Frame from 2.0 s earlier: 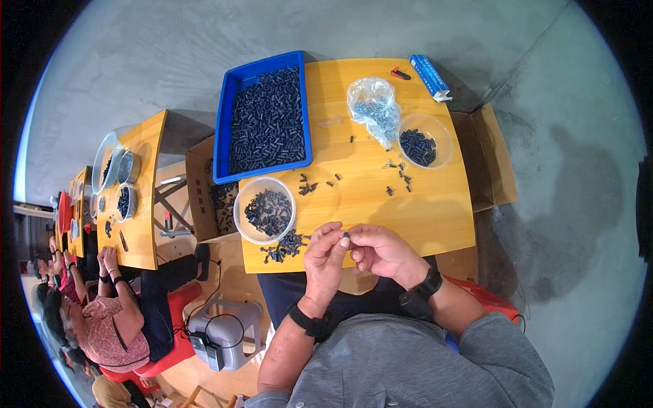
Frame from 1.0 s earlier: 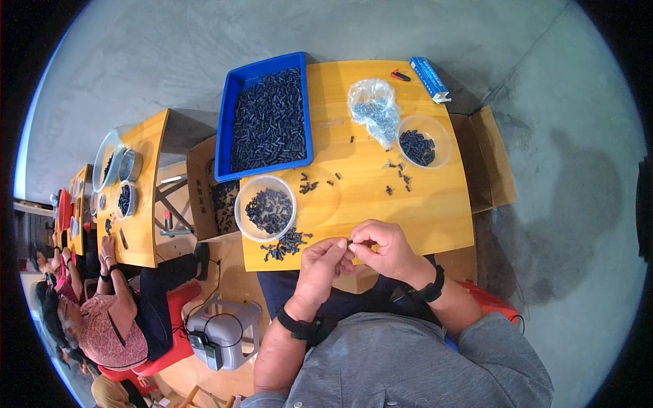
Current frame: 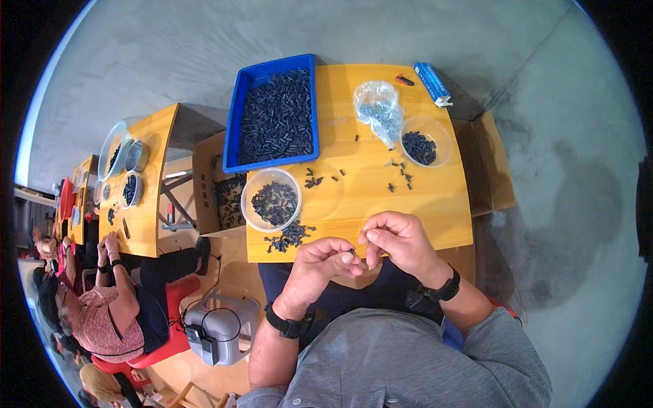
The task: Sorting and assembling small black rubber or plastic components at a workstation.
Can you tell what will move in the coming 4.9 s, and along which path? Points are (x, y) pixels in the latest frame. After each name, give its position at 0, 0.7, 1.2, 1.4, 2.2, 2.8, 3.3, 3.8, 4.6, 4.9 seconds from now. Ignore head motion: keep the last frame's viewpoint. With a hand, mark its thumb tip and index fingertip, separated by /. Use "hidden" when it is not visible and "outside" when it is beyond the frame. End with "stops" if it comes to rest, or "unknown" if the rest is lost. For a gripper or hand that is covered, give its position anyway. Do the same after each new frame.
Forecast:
small black plastic sleeve: (352, 251) (349, 262) (350, 267) (350, 267) (350, 269) (353, 267) (341, 268) (331, 268) (333, 254) (338, 253)
small black plastic plunger: (342, 171) (342, 171) (342, 171) (342, 171) (342, 171) (342, 171) (342, 171) (344, 172) (344, 225) (342, 250)
left hand: (347, 255)/(354, 249) (344, 269)/(349, 259) (346, 272)/(351, 266) (347, 273)/(351, 267) (350, 274)/(355, 272) (351, 271)/(356, 268) (348, 271)/(353, 270) (327, 271)/(331, 267) (331, 259)/(335, 254) (335, 259)/(340, 256)
right hand: (371, 232)/(364, 236) (368, 245)/(362, 250) (361, 264)/(355, 264) (358, 267)/(355, 267) (357, 276)/(356, 274) (364, 271)/(360, 270) (358, 274)/(354, 271) (347, 175)/(350, 172) (351, 223)/(345, 221) (352, 245)/(344, 243)

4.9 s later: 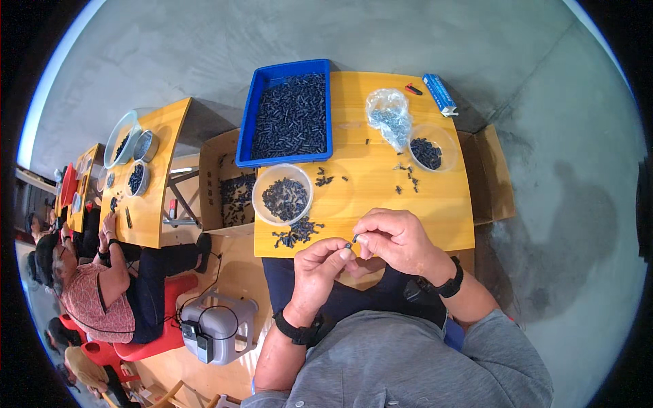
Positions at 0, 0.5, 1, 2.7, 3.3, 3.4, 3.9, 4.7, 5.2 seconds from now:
small black plastic sleeve: (348, 246) (348, 248) (349, 248) (355, 248) (359, 241) (362, 244) (362, 247) hidden hidden
left hand: (345, 251)/(350, 249) (347, 253)/(353, 249) (348, 251)/(354, 251) (356, 252)/(362, 250) (355, 247)/(359, 242) (360, 251)/(364, 245) (363, 255)/(370, 246) (366, 259)/(372, 245) (352, 248)/(360, 238)
right hand: (364, 237)/(356, 234) (362, 240)/(353, 238) (362, 242)/(356, 241) (362, 249)/(358, 246) (370, 224)/(371, 256) (369, 223)/(369, 262) (364, 228)/(370, 268) (354, 233)/(375, 264) (357, 231)/(359, 255)

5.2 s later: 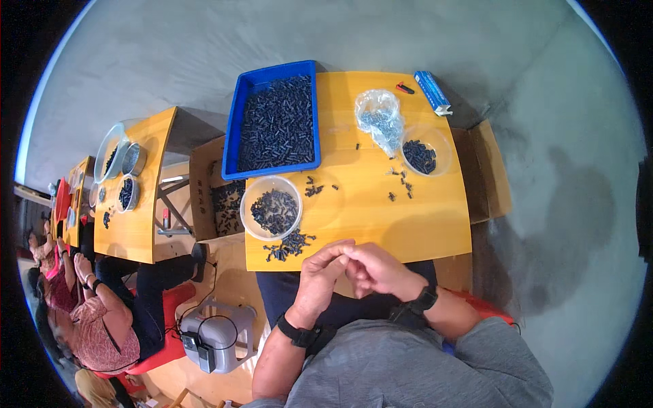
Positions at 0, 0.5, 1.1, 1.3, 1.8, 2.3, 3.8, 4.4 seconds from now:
left hand: (344, 261)/(351, 250) (351, 257)/(350, 245) (350, 243)/(346, 228) (351, 243)/(346, 227) stops
right hand: (348, 245)/(351, 269) (416, 167)/(426, 174) (362, 156)/(367, 155) (356, 150)/(359, 149) (360, 174)/(359, 173) (314, 197)/(310, 191) (373, 207)/(371, 202) (392, 201)/(391, 199)

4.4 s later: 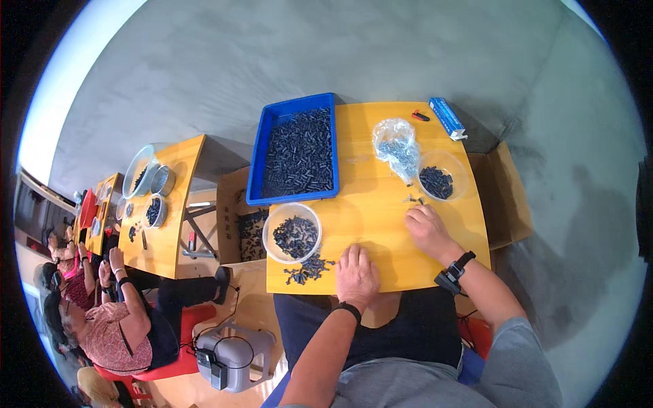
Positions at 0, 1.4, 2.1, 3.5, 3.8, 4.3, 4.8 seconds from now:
handful of black plastic tubes: hidden hidden hidden (311, 187) (313, 182) (310, 175) (315, 172)
left hand: (372, 264)/(363, 249) (377, 269)/(368, 254) (381, 270)/(374, 256) (380, 270)/(373, 257) (381, 269)/(374, 256) (374, 266)/(364, 247) (361, 232)/(338, 213)
right hand: (412, 227)/(411, 225) (317, 153)/(320, 154) (312, 165)/(317, 155) (308, 194)/(311, 189) (309, 185)/(315, 183) (306, 174)/(311, 178) (297, 162)/(296, 167)

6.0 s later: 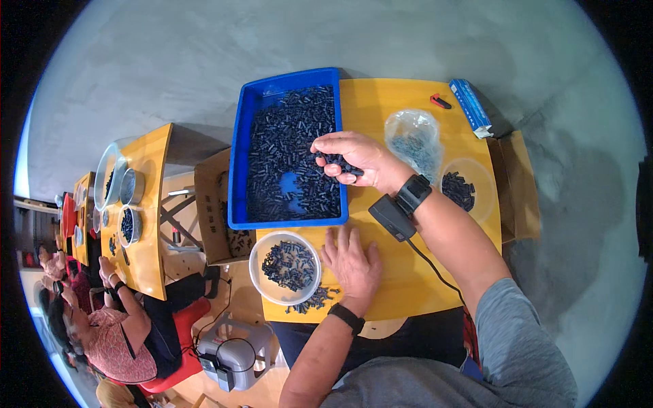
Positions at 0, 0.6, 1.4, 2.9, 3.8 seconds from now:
handful of black plastic tubes: (338, 162) (376, 159) (431, 170) (363, 225) hidden
left hand: (370, 248)/(350, 229) (391, 246)/(375, 215) (384, 222)/(370, 193) (375, 266)/(337, 237) (375, 254)/(335, 232)
right hand: (318, 142)/(315, 150) (359, 136)/(353, 145) (419, 144)/(410, 154) (357, 236)/(356, 228) (355, 240)/(355, 230)

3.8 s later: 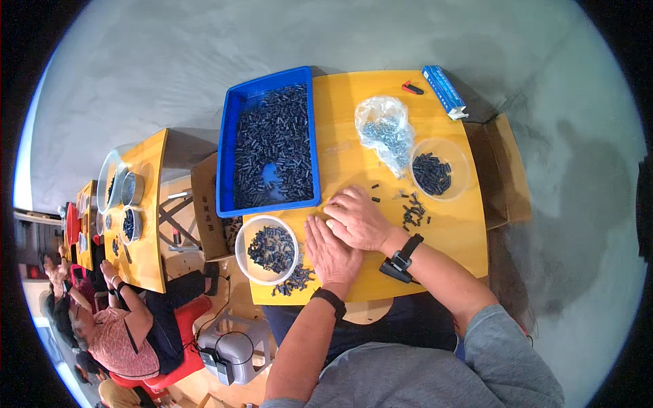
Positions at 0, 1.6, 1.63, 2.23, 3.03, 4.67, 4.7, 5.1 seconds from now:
left hand: (356, 238)/(316, 218) (367, 236)/(325, 218) stops
right hand: (332, 222)/(332, 213) (306, 182)/(305, 174) (306, 182)/(305, 175) (276, 193)/(274, 190) (278, 203)/(272, 192) (290, 204)/(279, 190) (290, 204)/(279, 190) (284, 195)/(288, 191)

